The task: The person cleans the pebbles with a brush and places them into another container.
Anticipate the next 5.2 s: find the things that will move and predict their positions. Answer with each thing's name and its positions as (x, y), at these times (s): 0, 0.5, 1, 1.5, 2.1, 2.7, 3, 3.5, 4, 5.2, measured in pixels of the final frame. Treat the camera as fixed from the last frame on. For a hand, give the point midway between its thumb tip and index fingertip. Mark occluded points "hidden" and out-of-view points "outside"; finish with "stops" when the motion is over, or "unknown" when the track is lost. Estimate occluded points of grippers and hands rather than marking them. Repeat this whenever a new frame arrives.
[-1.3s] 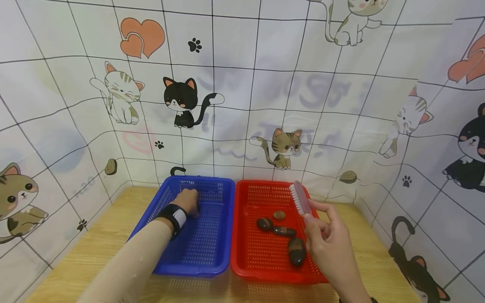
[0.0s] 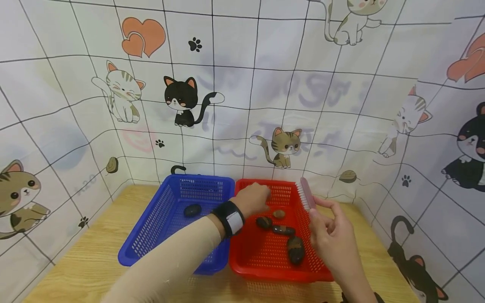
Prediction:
pink brush with white bristles: (308, 198) (312, 197) (313, 197) (311, 198) (311, 198) (304, 201) (294, 204) (285, 208) (282, 208) (278, 209)
dark rounded pebble: (264, 223) hidden hidden hidden (276, 214) (268, 210) (262, 209) (262, 206) (261, 204) (260, 202)
left hand: (271, 207) (278, 223) (284, 225) (281, 224) (284, 217) (277, 209) (269, 204) (266, 200) stops
right hand: (313, 204) (317, 203) (319, 203) (317, 203) (317, 203) (311, 206) (300, 209) (290, 213) (288, 215) (283, 217)

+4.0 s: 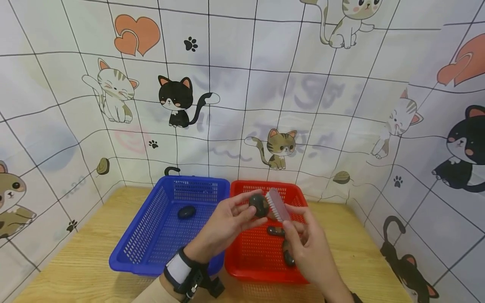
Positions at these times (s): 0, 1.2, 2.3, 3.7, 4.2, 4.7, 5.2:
pink brush with white bristles: (279, 210) (275, 210) (282, 206) (273, 209) (268, 210) (264, 212) (262, 212)
right hand: (285, 216) (280, 218) (286, 213) (278, 215) (273, 217) (270, 218) (268, 218)

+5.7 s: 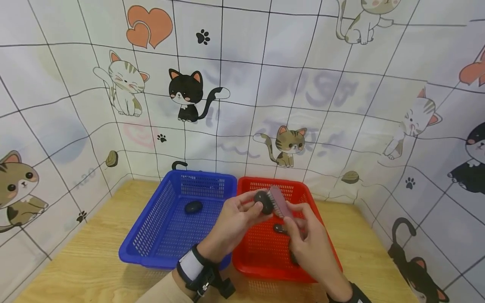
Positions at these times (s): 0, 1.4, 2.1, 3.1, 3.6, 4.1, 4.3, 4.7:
pink brush with white bristles: (280, 206) (271, 204) (269, 204) (276, 207) stops
dark rounded pebble: (264, 202) (262, 205) (260, 204) (260, 204) (263, 206) (260, 203) (258, 201) (255, 197)
right hand: (286, 214) (277, 211) (275, 210) (280, 211) stops

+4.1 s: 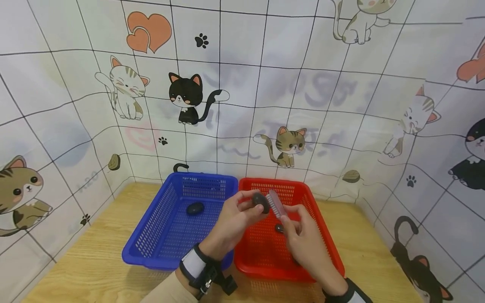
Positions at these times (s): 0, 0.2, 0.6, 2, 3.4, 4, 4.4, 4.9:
pink brush with white bristles: (277, 208) (276, 208) (275, 207) (282, 200) (287, 203) (282, 206) (278, 207) (277, 208)
left hand: (263, 199) (260, 197) (258, 194) (267, 198) (259, 192) (258, 190) (264, 195) (270, 200)
right hand: (283, 213) (281, 214) (280, 212) (286, 206) (293, 209) (288, 211) (284, 214) (284, 215)

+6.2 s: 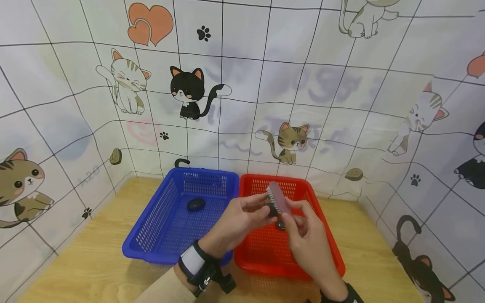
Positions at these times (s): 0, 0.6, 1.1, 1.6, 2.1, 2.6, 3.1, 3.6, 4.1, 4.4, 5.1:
dark rounded pebble: (272, 206) (273, 208) (268, 204) (263, 197) (263, 196) (270, 203) (263, 196) (269, 201) (270, 203) (265, 198) (267, 202)
left hand: (273, 201) (274, 203) (270, 198) (266, 195) (265, 192) (271, 199) (263, 193) (270, 197) (271, 200) (267, 196) (270, 199)

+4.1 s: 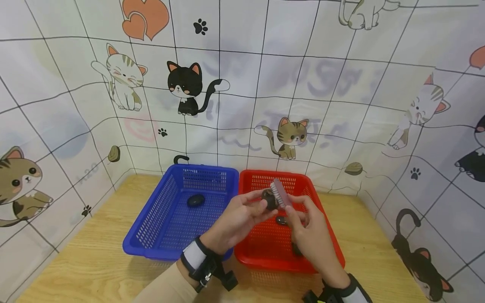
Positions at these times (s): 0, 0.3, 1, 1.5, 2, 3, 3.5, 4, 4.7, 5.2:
pink brush with white bristles: (281, 198) (277, 200) (275, 201) (291, 199) (301, 196) (307, 197) (309, 195) (311, 196) (311, 196) (318, 192)
dark rounded pebble: (270, 199) (265, 194) (267, 198) (267, 195) (262, 196) (239, 186) (224, 186) (220, 202) stops
left hand: (270, 196) (267, 192) (269, 195) (267, 192) (262, 194) (246, 189) (229, 189) (222, 206) (239, 179) (286, 211)
right hand: (288, 204) (285, 206) (282, 207) (297, 204) (306, 201) (314, 202) (316, 201) (318, 201) (318, 201) (325, 197)

